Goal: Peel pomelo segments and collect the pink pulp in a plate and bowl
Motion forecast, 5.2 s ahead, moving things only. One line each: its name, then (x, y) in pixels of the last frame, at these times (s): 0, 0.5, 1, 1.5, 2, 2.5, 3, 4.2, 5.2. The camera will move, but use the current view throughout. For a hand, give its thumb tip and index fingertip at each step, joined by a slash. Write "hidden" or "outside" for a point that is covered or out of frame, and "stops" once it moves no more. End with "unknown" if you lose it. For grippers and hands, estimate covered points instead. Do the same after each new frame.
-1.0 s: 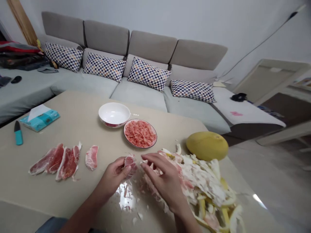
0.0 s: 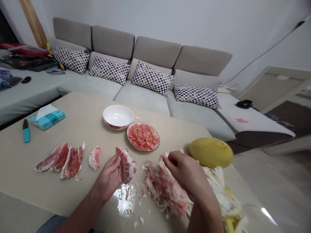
pink pomelo segment: (126, 164) (125, 165) (127, 165) (130, 163) (130, 164) (131, 165) (126, 165) (131, 169) (122, 164)
left hand: (121, 157)/(125, 151) (123, 157)/(127, 152) (124, 158)/(127, 152) (131, 165)/(132, 161) (129, 165)/(129, 160) (130, 164)/(131, 163) (121, 158)/(126, 153) (131, 165)/(135, 162) (118, 153)/(123, 154)
right hand: (166, 158)/(171, 167) (134, 167)/(132, 171) (173, 162)/(169, 164) (137, 165)/(133, 164) (137, 165)/(135, 172) (145, 164)/(144, 168) (177, 167)/(170, 169) (138, 168)/(137, 173) (148, 171)/(142, 169)

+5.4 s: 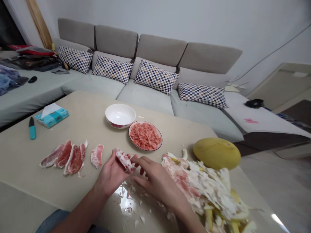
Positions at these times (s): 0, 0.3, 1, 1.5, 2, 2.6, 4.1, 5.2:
pink pomelo segment: (125, 161) (127, 160) (130, 165) (131, 167) (127, 164) (123, 158) (123, 159) (129, 165)
left hand: (117, 149)/(122, 153) (116, 148)/(125, 151) (129, 165)/(126, 154) (129, 167)/(127, 156) (121, 159)/(123, 152) (118, 150)/(119, 152) (119, 151)/(120, 150) (131, 161)/(128, 156)
right hand: (136, 175)/(130, 161) (136, 168)/(133, 166) (140, 170)/(136, 178) (143, 172)/(141, 179) (153, 168)/(162, 179) (148, 167)/(144, 165) (158, 164)/(167, 180) (138, 163)/(134, 164)

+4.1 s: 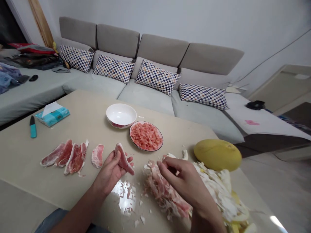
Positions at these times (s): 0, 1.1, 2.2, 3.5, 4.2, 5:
pink pomelo segment: (124, 159) (130, 165) (123, 168) (129, 170) (127, 177) (121, 172)
left hand: (120, 151)/(121, 150) (132, 161)/(129, 156) (122, 153)/(130, 151) (129, 163)/(130, 156) (128, 160)/(134, 160) (119, 152)/(127, 154)
right hand: (159, 164)/(168, 181) (139, 164)/(135, 164) (176, 175)/(171, 172) (136, 164)/(133, 170) (135, 167)/(137, 169) (175, 159)/(166, 155)

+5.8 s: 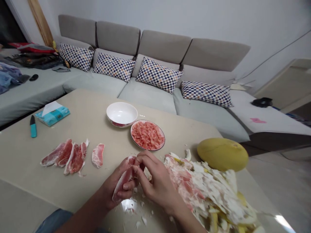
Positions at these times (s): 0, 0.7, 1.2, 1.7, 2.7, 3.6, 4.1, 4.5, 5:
pink pomelo segment: (124, 179) (124, 174) (124, 176) (113, 166) (126, 172) (127, 170) (125, 172) (125, 169) (124, 172)
left hand: (130, 160)/(135, 166) (126, 158)/(133, 154) (130, 159)/(136, 156) (113, 147)/(120, 146) (128, 161)/(130, 152) (130, 164)/(131, 155) (128, 161)/(128, 152) (129, 163)/(128, 155) (127, 161)/(126, 152)
right hand: (137, 167)/(136, 170) (130, 169)/(125, 163) (134, 168)/(127, 166) (151, 155)/(150, 159) (136, 165)/(131, 162) (135, 167)/(135, 172) (131, 165)/(129, 168) (132, 168)/(133, 171) (130, 165)/(130, 169)

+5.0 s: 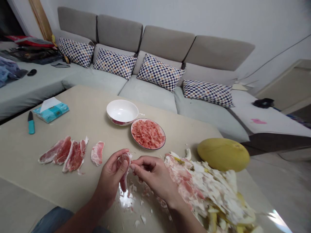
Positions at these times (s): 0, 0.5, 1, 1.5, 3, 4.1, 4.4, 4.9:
pink pomelo segment: (124, 171) (126, 169) (125, 173) (124, 171) (131, 173) (129, 172) (132, 178) (135, 179)
left hand: (127, 160)/(127, 151) (129, 163)/(129, 154) (127, 159)/(128, 153) (131, 162)/(132, 152) (133, 164)/(138, 157) (130, 167)/(135, 161) (136, 175)/(139, 165) (140, 175)/(140, 158)
right hand: (131, 164)/(130, 168) (131, 169)/(136, 172) (137, 163)/(141, 167) (140, 161)/(138, 161) (142, 175)/(145, 161) (186, 169)/(183, 177) (188, 180)/(186, 180) (167, 181)/(163, 169)

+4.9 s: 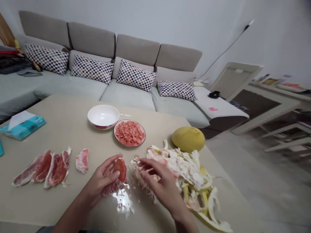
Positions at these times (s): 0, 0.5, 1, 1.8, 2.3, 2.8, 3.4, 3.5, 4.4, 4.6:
pink pomelo segment: (118, 175) (121, 180) (129, 179) (119, 166) (118, 168) (119, 168) (120, 169) stops
left hand: (121, 170)/(121, 156) (123, 176)/(127, 164) (125, 180)/(126, 167) (122, 167)/(119, 156) (123, 170)/(118, 154) (124, 173)/(119, 152) (125, 175)/(121, 152) (126, 176)/(122, 153) (125, 173)/(123, 161) (126, 172)/(121, 162)
right hand: (144, 170)/(140, 161) (135, 164)/(131, 165) (141, 160)/(139, 164) (135, 166)/(134, 171) (140, 159)/(137, 164) (132, 166)/(130, 160) (131, 175)/(126, 176) (130, 175)/(126, 177) (129, 178)/(127, 179) (127, 178)/(125, 180)

